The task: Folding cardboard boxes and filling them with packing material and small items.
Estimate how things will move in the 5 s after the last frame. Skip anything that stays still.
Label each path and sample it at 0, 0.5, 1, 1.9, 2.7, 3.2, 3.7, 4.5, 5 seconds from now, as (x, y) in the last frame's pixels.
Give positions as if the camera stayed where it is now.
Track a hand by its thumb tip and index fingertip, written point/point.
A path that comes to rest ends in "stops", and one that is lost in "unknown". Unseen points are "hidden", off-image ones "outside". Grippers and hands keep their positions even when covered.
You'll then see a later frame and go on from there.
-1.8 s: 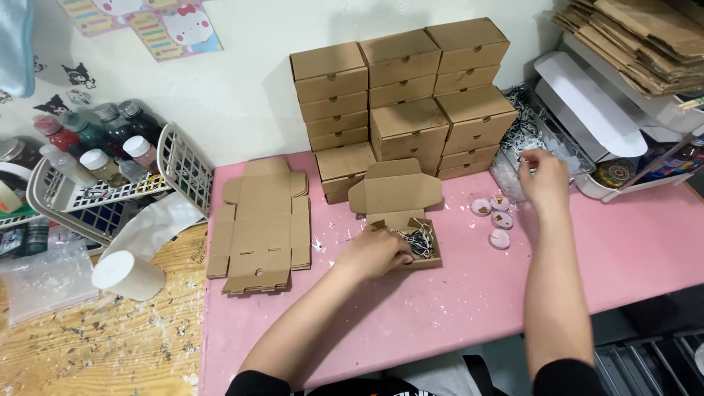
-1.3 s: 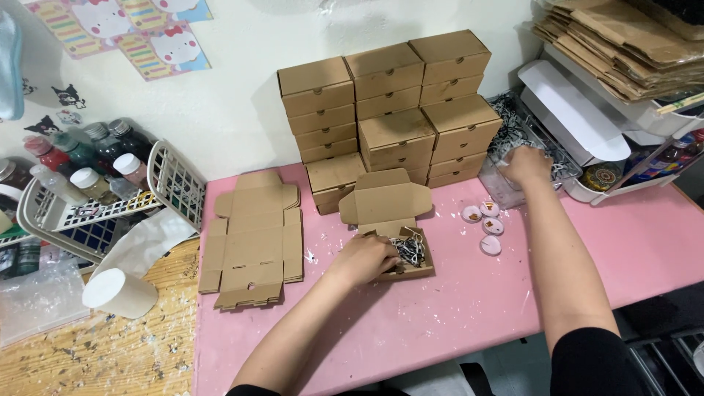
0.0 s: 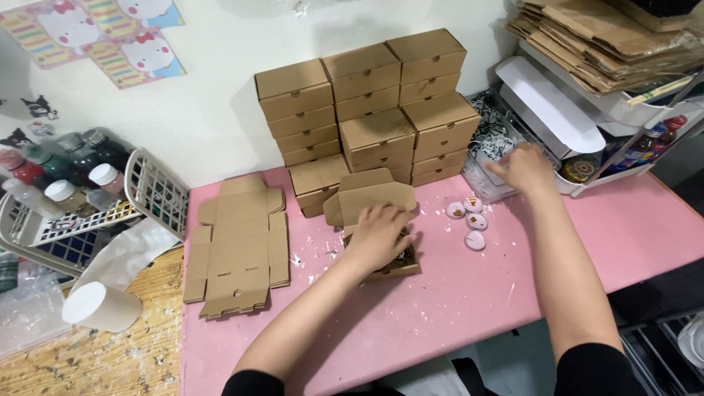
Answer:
small clear plastic bag: (495, 174) (483, 164) (494, 160) (448, 144) (395, 248) (381, 255) (384, 227) (370, 233) (381, 248)
round pink badge: (455, 210) (455, 210) (455, 210) (455, 210) (455, 210) (455, 210) (455, 210) (451, 209) (439, 208)
left hand: (413, 237)/(410, 216) (489, 198)/(491, 167) (476, 164)/(470, 150) (442, 139)/(440, 137) (384, 223)/(376, 211) (386, 235)/(390, 222) (374, 215)/(372, 214) (364, 219)/(360, 218) (380, 231)/(381, 231)
right hand: (491, 163)/(503, 160) (477, 164)/(483, 151) (491, 144)/(487, 136) (517, 166)/(501, 157) (398, 223)/(392, 208) (403, 228)/(400, 227) (403, 247)/(396, 235) (445, 222)/(457, 206) (438, 221)/(446, 201)

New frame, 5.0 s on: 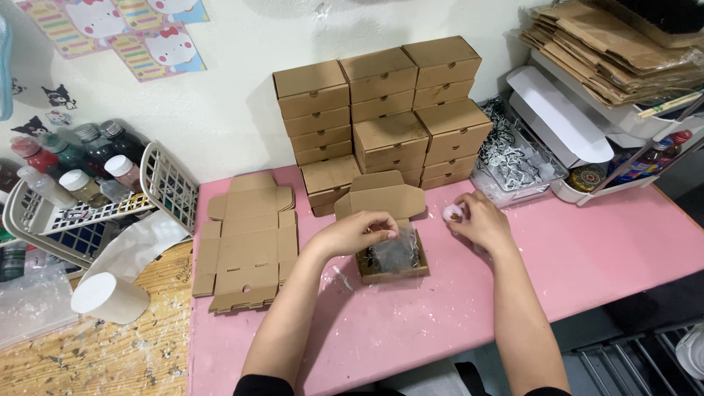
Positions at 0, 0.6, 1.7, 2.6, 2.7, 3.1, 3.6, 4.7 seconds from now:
small clear plastic bag: (396, 252) (405, 260) (405, 254) (401, 221) (398, 224) (385, 250) (384, 260) (389, 264)
round pink badge: (452, 213) (425, 204) (405, 250) (410, 221) (406, 225) (394, 254) (389, 262) (395, 267)
left hand: (396, 235)/(396, 234) (401, 241)/(403, 238) (398, 234)/(401, 231) (382, 213)/(377, 205) (378, 215)/(373, 215) (366, 240)/(363, 237) (357, 250)/(358, 245) (384, 300)/(358, 241)
right hand: (450, 227)/(459, 206) (430, 219)/(425, 191) (416, 230)/(406, 219) (424, 213)/(423, 196) (421, 217)/(420, 194) (408, 244)/(404, 236) (400, 258)/(403, 248) (412, 242)/(414, 240)

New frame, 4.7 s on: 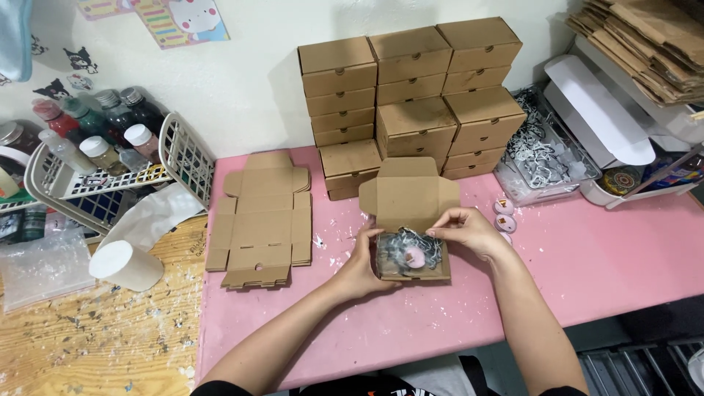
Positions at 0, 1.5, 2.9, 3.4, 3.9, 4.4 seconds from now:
small brown cardboard box: (411, 233) (393, 219) (392, 223) (389, 223) (385, 216) (345, 154)
clump of black and white shredded paper: (404, 251) (383, 222) hidden hidden hidden hidden
small clear plastic bag: (408, 253) (391, 223) hidden hidden hidden hidden
round pink badge: (414, 256) (395, 226) hidden hidden hidden hidden
left hand: (400, 288)/(378, 228) (382, 247)/(360, 214) (384, 245)/(357, 202) (376, 238)/(370, 219) (379, 246)/(365, 211) (341, 180)/(316, 148)
right hand: (433, 232)/(435, 231) (424, 219)/(419, 224) (415, 227)/(415, 202) (413, 237)/(412, 221) (415, 222)/(416, 191) (408, 171)/(417, 132)

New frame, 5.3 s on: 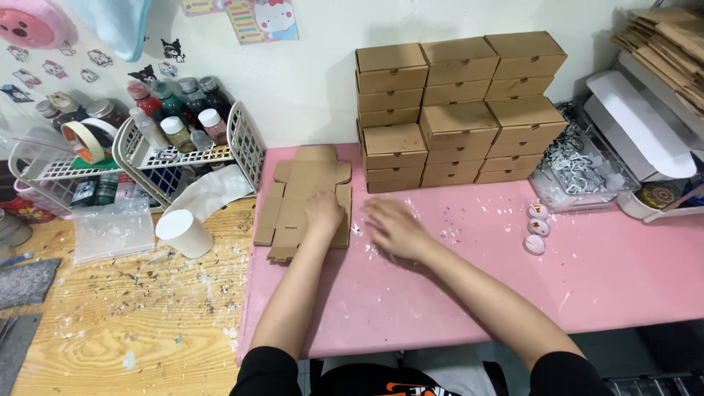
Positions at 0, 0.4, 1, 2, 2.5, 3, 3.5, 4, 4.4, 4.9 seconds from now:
foldable brown cardboard box blank: (303, 202) (303, 202) (303, 193) (470, 202) (456, 215) (456, 222) (452, 224) (451, 233) (448, 217) (449, 213)
left hand: (343, 209)/(330, 206) (341, 198)/(330, 207) (318, 182)/(317, 193) (434, 231)/(415, 177) (416, 233)/(409, 185) (410, 226)/(416, 201) (418, 224)/(424, 211) (434, 275)/(428, 210) (414, 231)/(399, 195) (411, 229)/(387, 200)
right hand: (369, 231)/(362, 208) (359, 251)/(352, 216) (354, 261)/(343, 235) (504, 209)/(519, 178) (491, 215)/(474, 211) (497, 215)/(476, 213) (489, 209)/(487, 213) (491, 211)/(487, 212) (493, 222)/(501, 181) (521, 262)/(497, 184)

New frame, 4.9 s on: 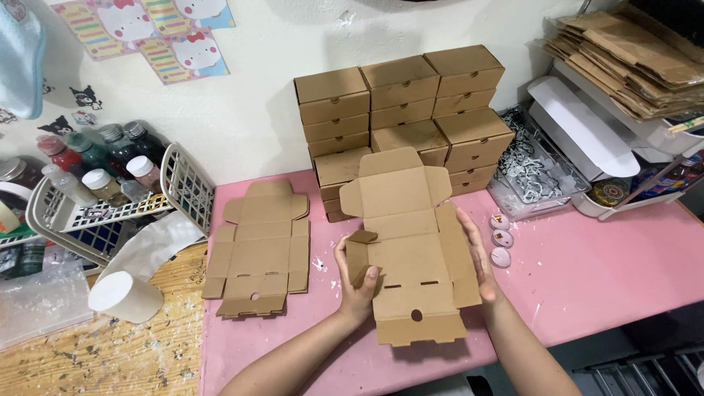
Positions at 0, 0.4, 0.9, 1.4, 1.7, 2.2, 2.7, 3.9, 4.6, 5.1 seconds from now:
foldable brown cardboard box blank: (408, 255) (404, 246) (412, 255) (416, 253) (420, 255) (420, 259) (422, 261) (410, 239) stops
left hand: (376, 268)/(350, 237) (380, 263)/(353, 232) (389, 270)/(368, 234) (388, 265)/(368, 235) (392, 268)/(373, 235) (400, 275)/(382, 237) (406, 285)/(387, 240) (398, 281)/(382, 242) (383, 272)/(365, 228) (395, 267)/(379, 228)
right hand: (488, 296)/(456, 209) (447, 293)/(446, 244) (446, 293)/(461, 211) (456, 282)/(463, 207) (470, 280)/(487, 206) (466, 286)/(468, 204) (453, 257)/(448, 226) (449, 243)/(434, 217) (418, 267)/(417, 258) (429, 250)/(433, 227)

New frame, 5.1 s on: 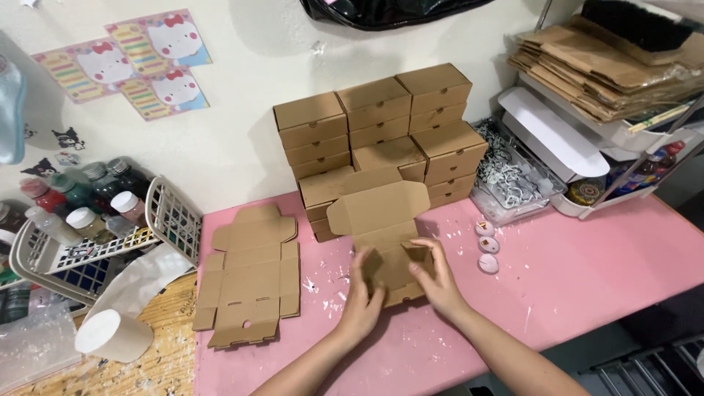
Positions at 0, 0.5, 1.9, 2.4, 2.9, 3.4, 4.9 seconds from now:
foldable brown cardboard box blank: (389, 253) (410, 266) (423, 283) stops
clump of black and white shredded paper: hidden hidden (495, 189) (511, 151) (488, 179) (429, 284) (420, 304)
left hand: (379, 286)/(361, 248) (378, 269)/(371, 253) (400, 294)/(400, 280) (421, 266)/(417, 252) (469, 224)/(447, 165) (410, 306)/(420, 271) (382, 289)/(382, 290)
right hand: (411, 265)/(413, 242) (431, 255)/(439, 238) (504, 210)/(503, 175) (515, 160)/(518, 145) (492, 188)/(488, 176) (442, 287)/(429, 272) (450, 278)/(453, 276)

